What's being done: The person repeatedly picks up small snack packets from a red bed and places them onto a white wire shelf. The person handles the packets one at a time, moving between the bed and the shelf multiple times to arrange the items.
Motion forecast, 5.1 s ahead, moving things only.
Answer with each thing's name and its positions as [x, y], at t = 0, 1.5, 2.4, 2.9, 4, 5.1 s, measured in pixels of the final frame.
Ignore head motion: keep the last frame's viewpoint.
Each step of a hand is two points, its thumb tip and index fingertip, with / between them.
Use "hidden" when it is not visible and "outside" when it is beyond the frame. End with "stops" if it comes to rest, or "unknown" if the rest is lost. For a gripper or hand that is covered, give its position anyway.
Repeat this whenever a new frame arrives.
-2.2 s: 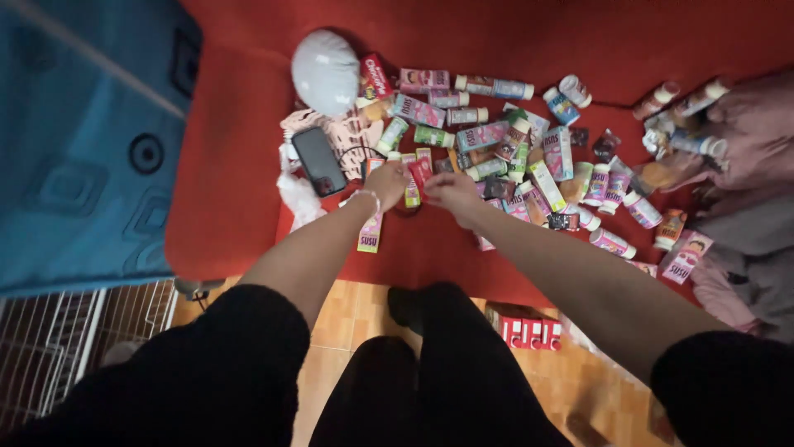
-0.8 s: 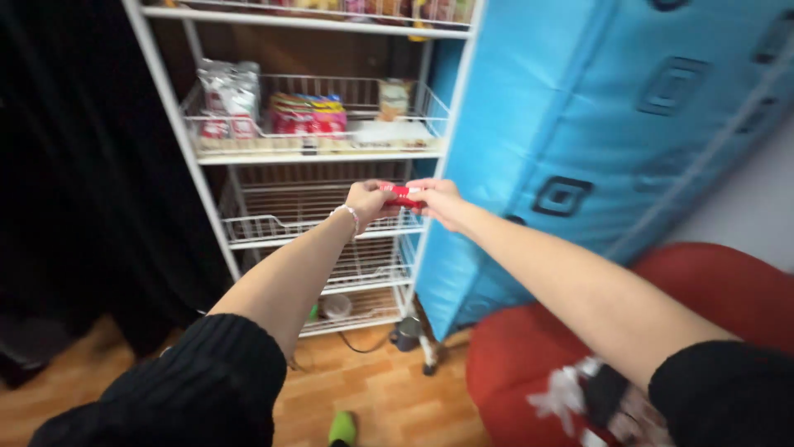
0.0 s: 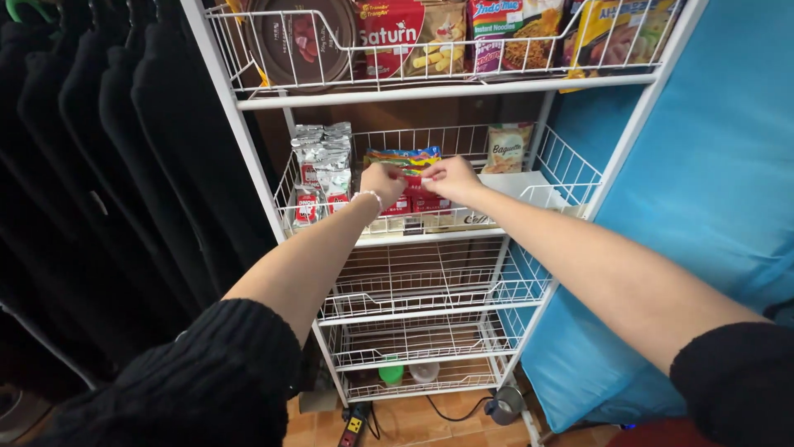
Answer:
small red snack packet: [414, 181] [416, 196] [417, 205] [442, 195] hidden hidden
left hand: [404, 183]/[410, 178] [402, 207]/[404, 202] [417, 206]/[414, 214] [438, 190]/[435, 197] outside outside
right hand: [422, 185]/[419, 172] [423, 209]/[425, 203] [426, 205]/[436, 214] [451, 193]/[447, 194] outside outside

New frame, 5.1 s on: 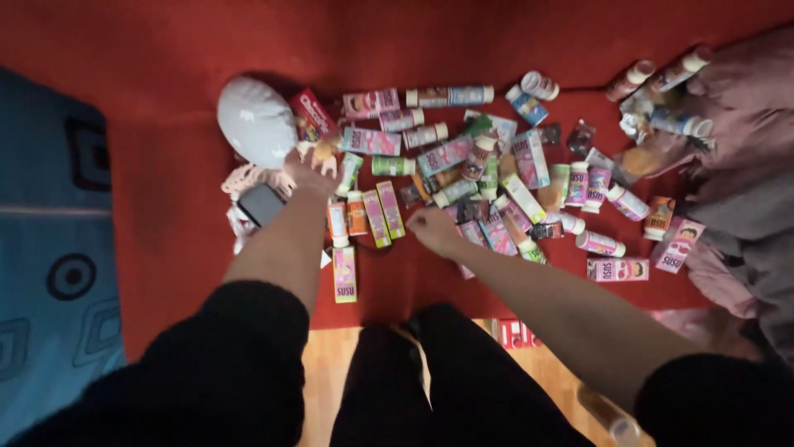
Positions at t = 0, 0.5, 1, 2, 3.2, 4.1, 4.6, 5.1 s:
red ChocoPie box: [311, 115] [306, 105] [408, 182] [413, 169] [403, 105] [403, 105] hidden hidden
clear-wrapped golden pastry: [326, 151] [326, 151] [326, 151] [341, 164] [360, 168] [252, 345] outside outside
round pale grey cushion: [257, 120] [252, 111] [281, 123] [281, 123] [281, 123] [281, 123] [281, 123] hidden
left hand: [292, 149]/[308, 152] [312, 118]/[318, 120] [377, 189]/[381, 192] [349, 174]/[337, 161] [382, 167]/[376, 173] [234, 394]/[230, 376] outside outside
right hand: [411, 221]/[407, 224] [412, 206]/[408, 212] [437, 149]/[412, 176] [434, 161]/[436, 180] [451, 217]/[449, 219] [252, 396]/[261, 366] outside outside

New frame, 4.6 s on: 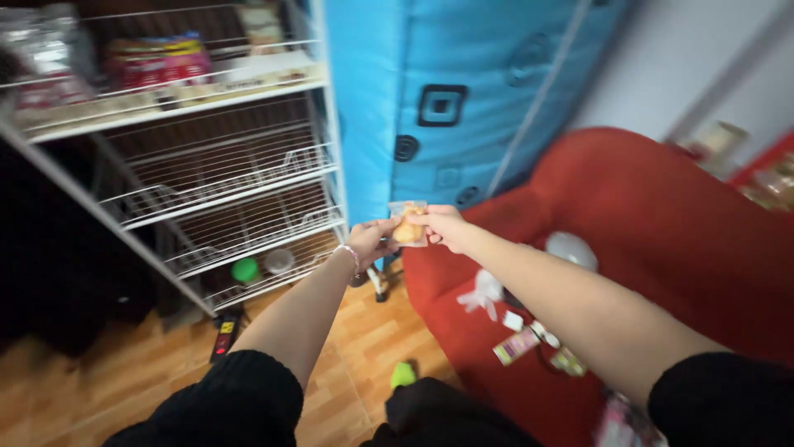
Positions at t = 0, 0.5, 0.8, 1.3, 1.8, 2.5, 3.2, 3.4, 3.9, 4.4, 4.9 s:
clear-wrapped golden pastry: [408, 225] [288, 115] [230, 29] [259, 43] [273, 44] [282, 46] [274, 47] [275, 58] [273, 52] [267, 42] [269, 31]
left hand: [402, 217]/[398, 226] [278, 112]/[280, 122] [225, 35]/[224, 39] [238, 32]/[243, 39] [261, 42]/[265, 42] [274, 57]/[271, 57] [257, 47]/[253, 37] [261, 50]/[255, 42] [252, 43]/[254, 30] [257, 38]/[257, 26] [258, 40]/[251, 39]
right hand: [404, 219]/[412, 216] [279, 120]/[291, 123] [224, 30]/[235, 23] [279, 39]/[292, 34] [280, 27]/[279, 27] [288, 34]/[283, 33] [276, 45]/[278, 37] [284, 54]/[279, 47] [268, 56]/[276, 53] [244, 34]/[266, 35] [253, 31]/[274, 23]

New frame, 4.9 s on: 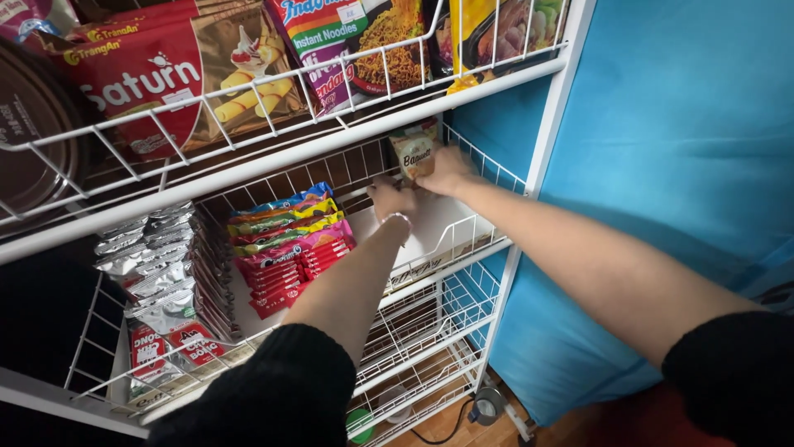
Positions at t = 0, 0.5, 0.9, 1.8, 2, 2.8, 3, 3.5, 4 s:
left hand: [407, 186]/[394, 184] [425, 193]/[421, 190] [421, 199]/[420, 194] [422, 198]/[420, 192] [424, 195]/[424, 189] [421, 197]/[424, 192] [420, 193]/[404, 181] [428, 192]/[413, 167] [422, 199]/[406, 187]
right hand: [411, 186]/[432, 165] [415, 185]/[434, 163] [434, 186]/[445, 180] [439, 172]/[436, 175] [447, 177]/[443, 177] [445, 197]/[445, 196] [447, 192]/[445, 197] [440, 192]/[439, 193] [442, 195]/[435, 199]

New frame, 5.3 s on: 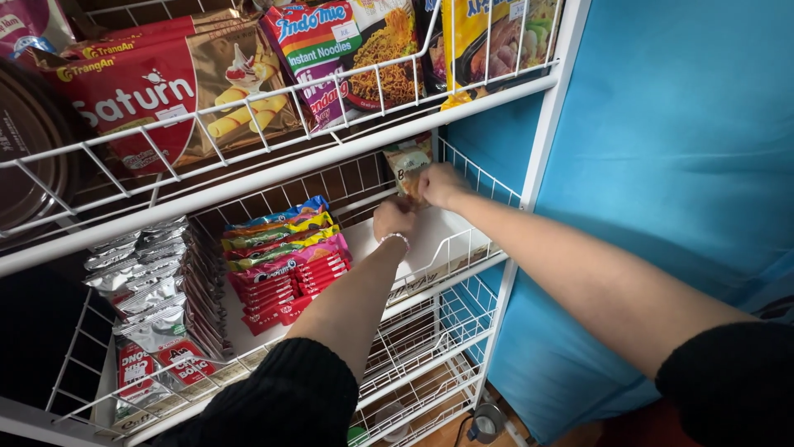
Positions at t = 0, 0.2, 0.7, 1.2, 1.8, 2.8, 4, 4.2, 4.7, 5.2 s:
left hand: [409, 214]/[410, 207] [407, 213]/[409, 207] [398, 205]/[397, 202] [415, 187]/[416, 184] [743, 435]/[728, 424] outside outside outside outside outside
right hand: [424, 187]/[417, 197] [425, 186]/[419, 197] [425, 175]/[422, 184] [456, 185]/[440, 179] outside outside outside outside outside outside

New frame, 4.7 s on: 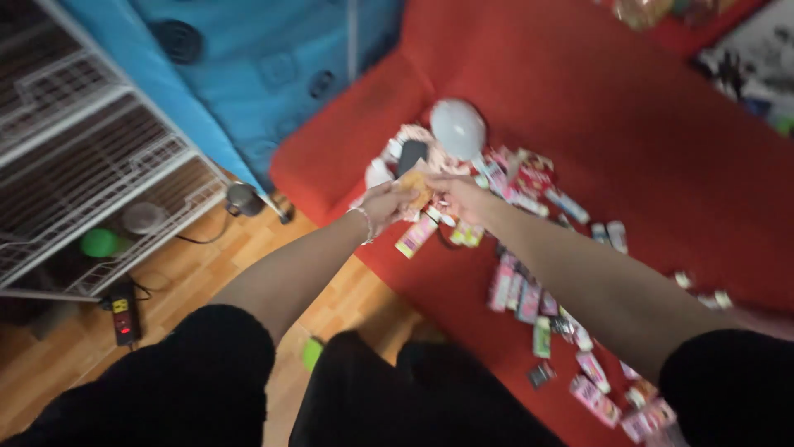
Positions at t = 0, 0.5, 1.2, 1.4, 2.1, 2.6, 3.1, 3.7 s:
clear-wrapped golden pastry: [416, 187] [117, 141] outside outside outside outside outside outside
left hand: [417, 197]/[408, 188] [160, 133]/[197, 150] outside outside outside outside outside outside
right hand: [424, 181]/[427, 181] [184, 127]/[187, 116] outside outside outside outside outside outside

